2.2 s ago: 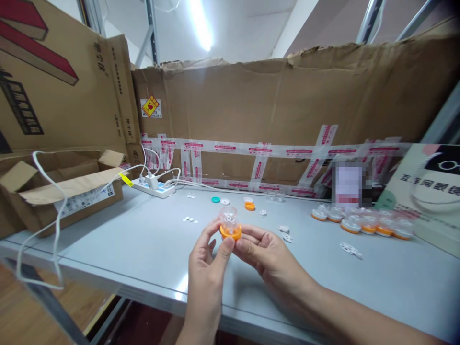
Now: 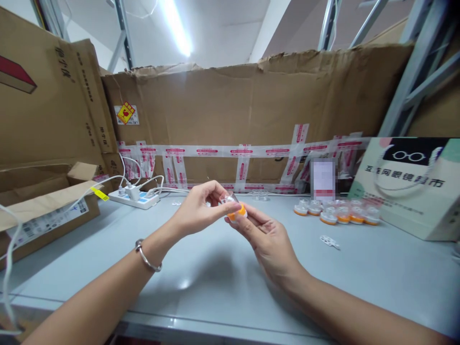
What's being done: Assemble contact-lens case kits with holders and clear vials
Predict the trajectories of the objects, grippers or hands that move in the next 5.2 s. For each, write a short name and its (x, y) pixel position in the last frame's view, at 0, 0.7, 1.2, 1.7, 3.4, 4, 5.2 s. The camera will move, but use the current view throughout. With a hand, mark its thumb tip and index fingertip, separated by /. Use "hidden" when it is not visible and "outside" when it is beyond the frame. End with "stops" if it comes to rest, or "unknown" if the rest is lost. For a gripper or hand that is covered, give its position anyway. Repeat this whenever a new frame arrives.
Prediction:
assembled clear vial with orange lid: (235, 208) (233, 204) (236, 204) (232, 210) (317, 218) (319, 215) (319, 215)
small white gear with stem: hidden hidden hidden hidden hidden (183, 206) (174, 204)
left hand: (242, 204)/(230, 203) (236, 214)/(239, 206) (237, 213)/(241, 214) (232, 205)/(233, 197) (228, 207)/(230, 205) unknown
right hand: (234, 217)/(233, 199) (237, 210)/(236, 203) (245, 205)/(231, 207) (232, 216)/(228, 203) (302, 198)/(304, 193) (264, 202)/(268, 206) (257, 210)/(258, 213)

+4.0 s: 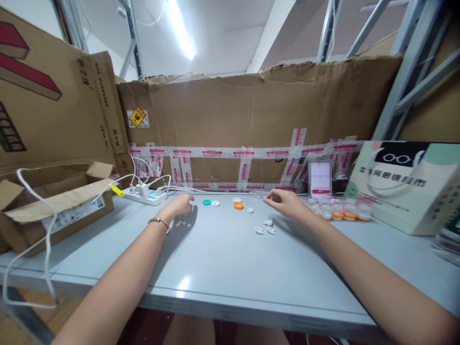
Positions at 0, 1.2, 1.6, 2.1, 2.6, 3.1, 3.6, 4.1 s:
teal round cap: (206, 202) (206, 202) (206, 202) (213, 214) (224, 227) (222, 227) (218, 225) (219, 221)
small white gear with stem: (191, 202) (182, 201) (197, 211) (224, 228) (224, 228) (224, 228) (219, 225) (219, 223)
small white gear: hidden hidden hidden hidden hidden hidden (177, 222) (199, 213)
right hand: (264, 199)/(268, 202) (258, 205)/(259, 209) (256, 207)/(257, 210) (256, 207)/(257, 211) (255, 208)/(256, 211) (235, 219)/(235, 220) (219, 230)/(217, 226) (220, 225)/(218, 218)

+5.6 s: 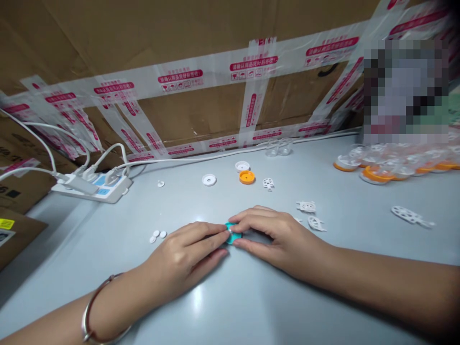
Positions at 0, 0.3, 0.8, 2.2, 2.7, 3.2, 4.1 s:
teal round cap: (233, 234) (231, 233) (233, 235) (228, 243) (231, 243) (229, 246) (226, 241)
small white gear: (163, 234) (163, 234) (163, 234) (163, 234) (222, 232) (225, 239) hidden
left hand: (222, 253)/(237, 238) (221, 253)/(238, 238) (222, 255)/(240, 241) (158, 243)/(162, 243) (218, 235)/(223, 236) (220, 236)/(225, 243) (170, 236)/(171, 232)
right hand: (238, 241)/(232, 238) (236, 240)/(231, 243) (236, 248)/(234, 247) (247, 209)/(249, 218) (231, 253)/(218, 224) (230, 256)/(220, 227) (225, 254)/(222, 246)

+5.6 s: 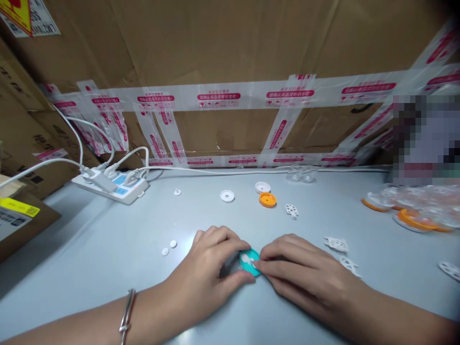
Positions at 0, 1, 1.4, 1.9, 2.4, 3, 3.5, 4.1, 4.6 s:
teal round cap: (250, 263) (252, 272) (254, 278) (254, 278) (256, 275) (259, 247) (260, 255) (260, 250) (259, 249)
orange lid ring: (267, 199) (267, 199) (266, 203) (240, 250) (221, 228) (227, 241) (226, 234) stops
white round cap: (262, 188) (262, 188) (262, 188) (262, 188) (262, 188) (262, 188) (263, 188) (222, 222) (240, 236)
small white gear with stem: (250, 261) (252, 271) (254, 276) (256, 282) (257, 276) (260, 249) (262, 259) (264, 253) (262, 252)
small white gear: (254, 264) (259, 272) (260, 276) (260, 276) (260, 272) (264, 246) (265, 252) (266, 247) (264, 248)
small white gear: (245, 258) (246, 269) (247, 272) (247, 272) (248, 270) (252, 247) (253, 255) (254, 251) (253, 250)
left hand: (255, 277)/(257, 254) (252, 288)/(250, 264) (254, 277)/(250, 249) (243, 263)/(245, 240) (218, 222)/(223, 210) (234, 245)/(241, 228) (270, 198)/(272, 180) (226, 217)/(237, 212) (238, 241)/(250, 226)
right hand: (272, 274)/(255, 275) (281, 199)/(279, 198) (272, 210)/(268, 213) (276, 234)/(267, 227) (256, 297)/(249, 265) (258, 264)/(246, 231) (260, 274)/(244, 237) (260, 269)/(244, 230) (259, 266)/(248, 236)

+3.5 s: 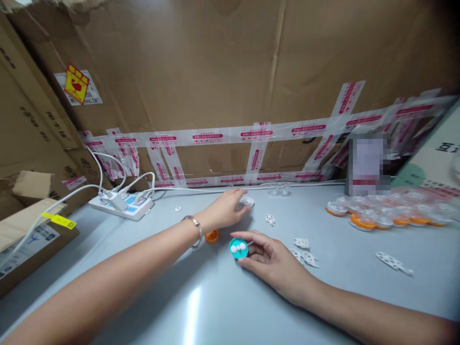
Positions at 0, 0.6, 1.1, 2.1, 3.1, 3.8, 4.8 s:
white round cap: (247, 202) (214, 227) (227, 238) (236, 248) (218, 264) (216, 260) (216, 260)
small white gear: (242, 246) (244, 244) (243, 244) hidden (241, 236) (234, 250) (237, 243)
left hand: (249, 209)/(251, 195) (213, 220)/(222, 218) (222, 238)/(232, 229) (230, 249)/(240, 236) (224, 273)/(229, 261) (228, 258)/(230, 258) (232, 257)/(238, 259)
right hand: (238, 261)/(229, 237) (238, 257)/(230, 234) (238, 256)/(232, 238) (237, 261)/(233, 234) (239, 251)/(241, 234) (236, 268)/(234, 252) (236, 258)/(236, 244)

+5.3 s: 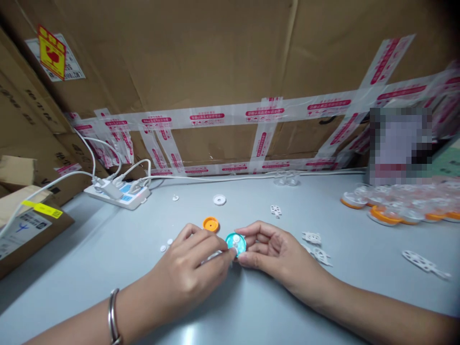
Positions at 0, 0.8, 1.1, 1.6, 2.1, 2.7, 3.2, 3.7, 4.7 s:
teal round cap: (236, 245) (234, 248) (234, 248) (237, 239) (237, 244) (242, 250) (243, 256) (242, 254) (238, 277)
white round cap: (213, 257) (213, 257) (213, 257) (212, 260) (223, 240) (232, 251) (232, 254) (232, 253) (235, 263)
white perforated lens holder: (276, 211) (276, 211) (276, 211) (276, 211) (276, 211) (276, 211) (276, 211) (276, 211) (242, 228)
left hand: (225, 257)/(236, 257) (231, 254)/(231, 255) (228, 254)/(229, 257) (216, 267)/(220, 249) (224, 253)/(233, 236) (234, 260)/(232, 253) (238, 259)/(227, 269) (236, 264)/(239, 259) (234, 261)/(234, 233)
right hand: (235, 258)/(235, 236) (234, 261)/(244, 252) (234, 261)/(239, 250) (235, 249)/(239, 235) (236, 255)/(236, 239) (235, 266)/(236, 247) (241, 268)/(239, 256) (243, 271)/(238, 252) (247, 235)/(242, 218)

